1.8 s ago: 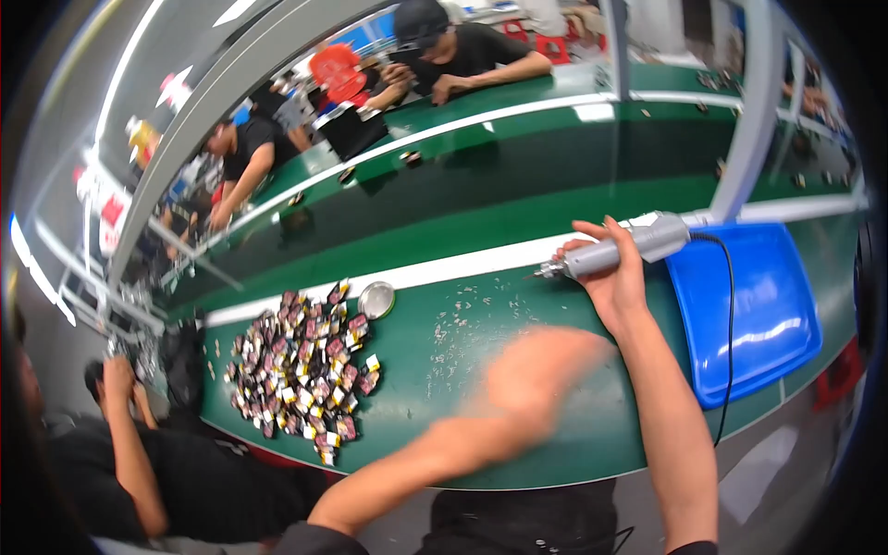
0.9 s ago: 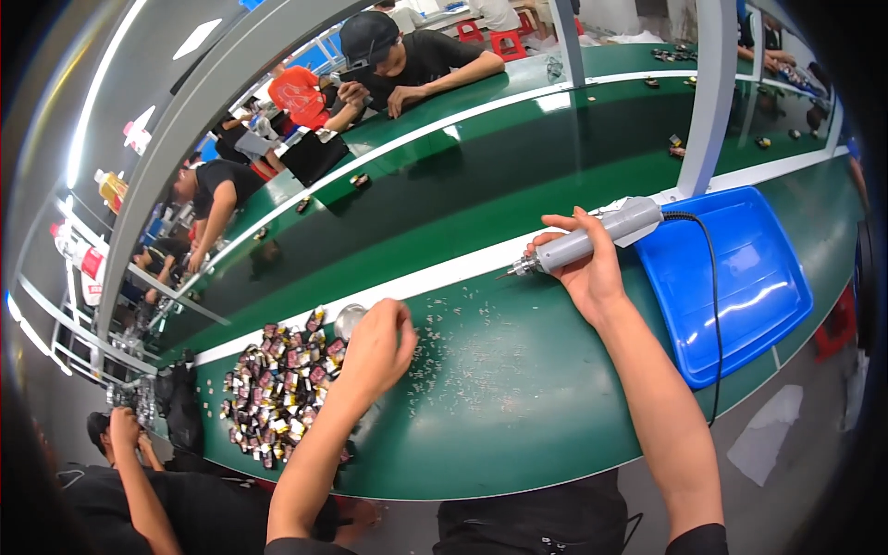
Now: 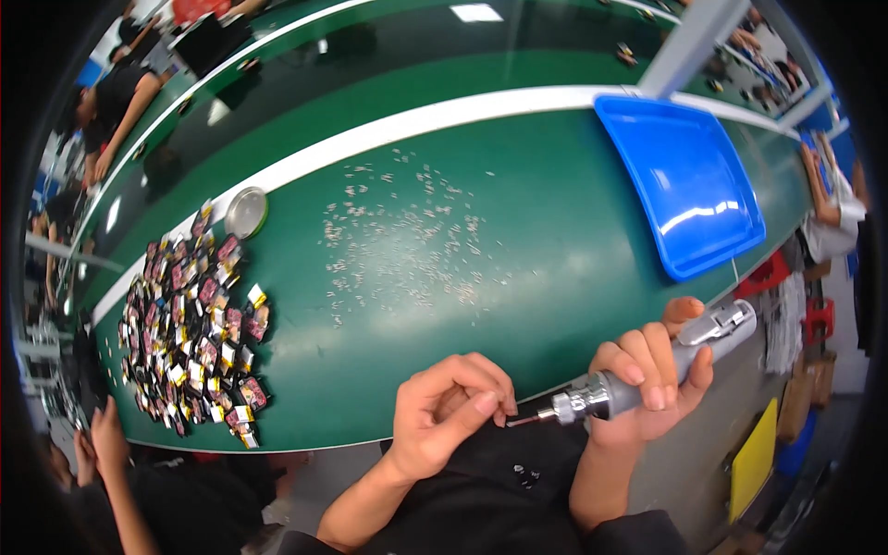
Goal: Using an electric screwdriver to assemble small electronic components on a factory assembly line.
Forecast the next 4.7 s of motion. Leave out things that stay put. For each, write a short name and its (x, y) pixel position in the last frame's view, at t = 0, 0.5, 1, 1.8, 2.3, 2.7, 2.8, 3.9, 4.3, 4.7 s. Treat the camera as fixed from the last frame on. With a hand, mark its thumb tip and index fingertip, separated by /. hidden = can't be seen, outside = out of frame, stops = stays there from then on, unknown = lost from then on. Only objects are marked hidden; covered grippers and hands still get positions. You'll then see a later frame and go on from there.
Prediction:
grey electric screwdriver: (652, 372) (647, 397) (666, 395) (677, 345) (636, 308) (657, 291) (658, 296) (680, 277) (669, 304) (657, 328)
small black and pink component with battery: hidden hidden hidden (604, 49) (604, 49) (604, 49) (604, 49) (562, 31) (512, 144) (488, 387)
tiny silver screw: (502, 415) (501, 419) (539, 414) hidden hidden hidden hidden hidden hidden hidden
left hand: (488, 397)/(498, 399) (497, 416)/(509, 427) (528, 413)/(525, 417) (490, 388)/(471, 400) (209, 354)/(176, 326) (439, 206)/(491, 158) (507, 144)/(535, 119) (560, 63)/(562, 59) (476, 184)/(493, 127) (470, 387)/(483, 333)
right hand: (712, 336)/(699, 327) (700, 370)/(682, 377) (709, 375)/(693, 379) (709, 315)/(700, 311) (659, 280)/(650, 268) (657, 271)/(647, 261) (652, 280)/(644, 270) (662, 294)/(650, 286) (665, 279)/(656, 266) (670, 307)/(663, 298)

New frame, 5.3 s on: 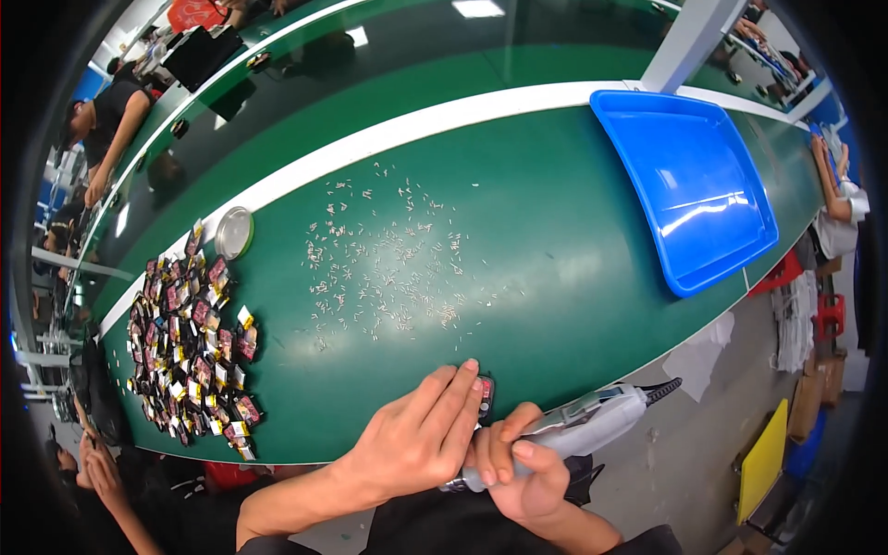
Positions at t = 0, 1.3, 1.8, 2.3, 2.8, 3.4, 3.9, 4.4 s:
grey electric screwdriver: (552, 436) (610, 366) (577, 363) (620, 394) (618, 350) (631, 345) (634, 352) (655, 402)
small black and pink component with battery: (484, 395) (491, 400) (490, 398) (445, 426) hidden hidden hidden hidden
left hand: (452, 414)/(470, 380) (467, 427)/(472, 399) (462, 426)/(473, 398) (430, 439)/(440, 398) (284, 318)/(275, 287) (294, 275)/(296, 263) (313, 323)/(313, 309) (468, 445)/(466, 440)
right hand: (523, 445)/(510, 434) (645, 354)/(620, 368) (545, 387)/(561, 386) (609, 434)/(605, 408) (622, 339)/(606, 341) (624, 343)/(611, 343) (632, 345)/(618, 345) (697, 374)/(684, 378)

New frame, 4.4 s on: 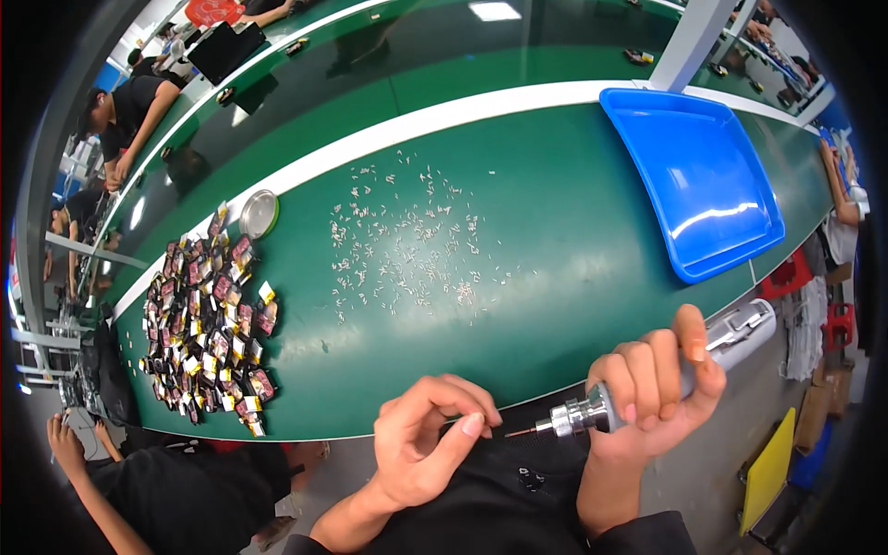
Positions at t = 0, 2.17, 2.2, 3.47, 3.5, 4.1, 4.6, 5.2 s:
grey electric screwdriver: (663, 375) (715, 303) (716, 302) (630, 392) (625, 398) (578, 414) (633, 346) (589, 348)
small black and pink component with battery: (638, 57) (623, 54) (625, 57) (485, 379) (486, 380) (493, 385) (502, 392) (503, 383)
left hand: (480, 418)/(479, 413) (608, 75)/(599, 54) (609, 74)/(601, 54) (459, 401)/(477, 365) (460, 398)/(476, 366) (468, 418)/(481, 381) (470, 424)/(481, 392) (473, 421)/(480, 390)
right hand: (704, 347)/(690, 351) (652, 325)/(637, 327) (651, 326)/(636, 329) (626, 388)/(616, 389) (614, 397)/(604, 397) (549, 421)/(534, 419) (676, 334)/(634, 337) (545, 366)/(567, 373)

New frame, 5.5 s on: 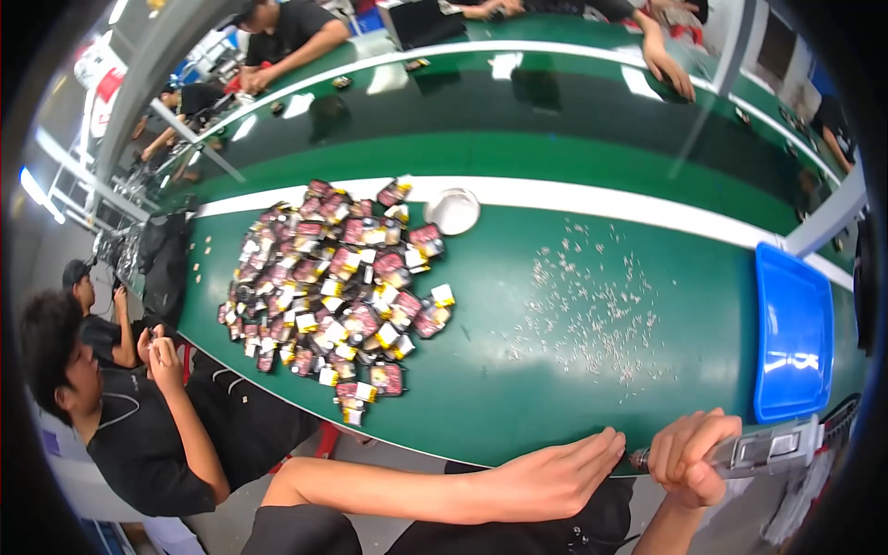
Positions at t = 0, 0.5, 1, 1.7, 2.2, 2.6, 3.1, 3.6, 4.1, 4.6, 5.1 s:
grey electric screwdriver: (733, 452) (734, 445) (719, 450) (717, 449) (720, 447) (741, 488) (730, 494) (732, 474) (732, 451) (751, 436) (749, 431)
small black and pink component with battery: hidden hidden (799, 214) (799, 214) (799, 214) (799, 214) (799, 214) (799, 214) (799, 214) (779, 200) hidden
left hand: (578, 479)/(610, 441) (326, 303)/(330, 259) (507, 308)/(516, 294) (500, 290)/(496, 288) (534, 388)/(539, 392) (614, 465)/(618, 471) (617, 479)/(612, 484) (628, 470)/(641, 459) (698, 254)/(702, 247) (754, 206)/(751, 186) (745, 208)/(751, 197)
right hand: (693, 469)/(691, 466) (734, 433)/(726, 433) (722, 438)/(715, 439) (720, 441)/(714, 439) (712, 438)/(707, 436) (766, 477)/(763, 475) (758, 485)/(753, 481) (752, 463)/(749, 459) (736, 441)/(730, 438) (733, 437)/(727, 433) (744, 435)/(739, 431)

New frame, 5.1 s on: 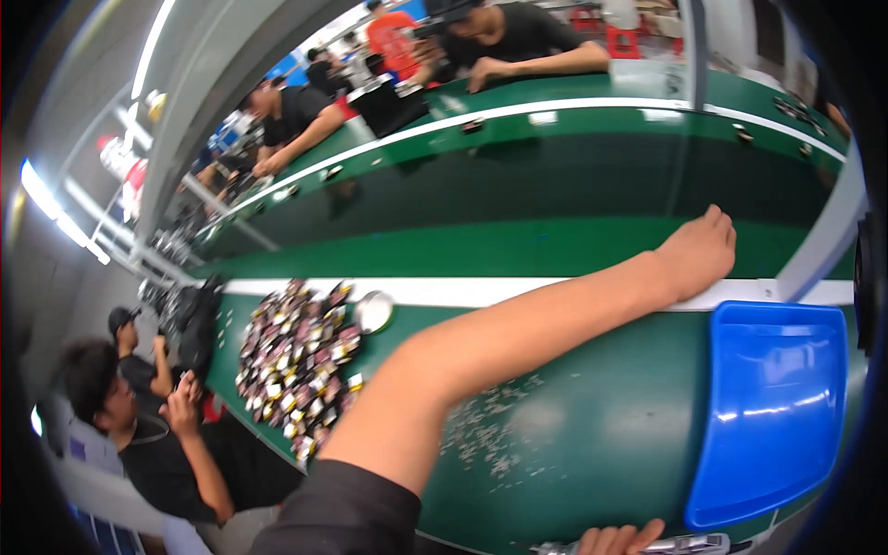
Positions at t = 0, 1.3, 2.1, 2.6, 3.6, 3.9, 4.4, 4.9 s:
grey electric screwdriver: (645, 548) outside outside outside (582, 551) (589, 551) outside outside
left hand: (709, 255)/(718, 239) (442, 537)/(453, 522) (436, 547)/(454, 525) (442, 543)/(456, 524) (408, 382)/(409, 361) (425, 355)/(429, 347) (412, 387)/(411, 387) (417, 532)/(422, 525)
right hand: (634, 552)/(634, 545) outside outside (424, 551)/outside (598, 542)/(586, 541) (596, 543)/(584, 542) (595, 549)/(580, 547) (598, 554)/outside

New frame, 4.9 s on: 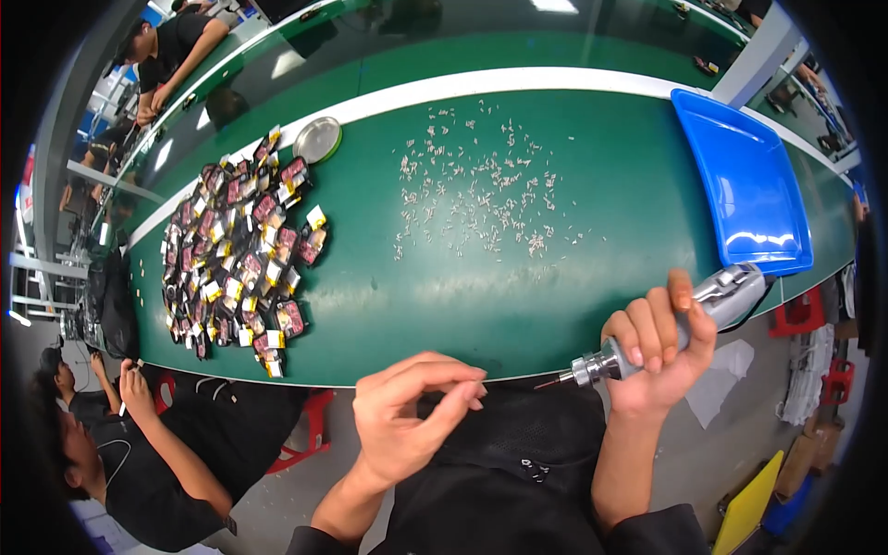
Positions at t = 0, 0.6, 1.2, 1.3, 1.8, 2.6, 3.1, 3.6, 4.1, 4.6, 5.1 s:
grey electric screwdriver: (673, 329) (668, 380) (669, 362) (675, 351) (703, 324) (730, 306) (734, 295) (711, 318) (684, 352) (634, 390) (628, 387)
small black and pink component with battery: (705, 65) (705, 65) (705, 65) (705, 65) (705, 65) (685, 53) (663, 72) (597, 130) (521, 343) (557, 347) (557, 349)
tiny silver screw: hidden (506, 425) (536, 403) (538, 388) hidden hidden hidden hidden hidden hidden hidden
left hand: (471, 382)/(476, 365) (497, 421)/(510, 423) (528, 407)/(526, 394) (540, 404)/(529, 372) (473, 331)/(464, 350) (662, 75)/(657, 50) (649, 62)/(664, 54) (529, 211)/(572, 148) (499, 386)/(502, 333) (511, 369)/(540, 336) (515, 385)/(539, 347)
right hand: (695, 299)/(686, 303) (724, 350)/(713, 350) (714, 330)/(698, 331) (716, 322)/(703, 323) (702, 309)/(697, 307) (714, 302)/(705, 303) (727, 303)/(711, 307) (726, 303)/(720, 307) (700, 334)/(690, 334) (618, 389)/(605, 392) (595, 386)/(586, 384)

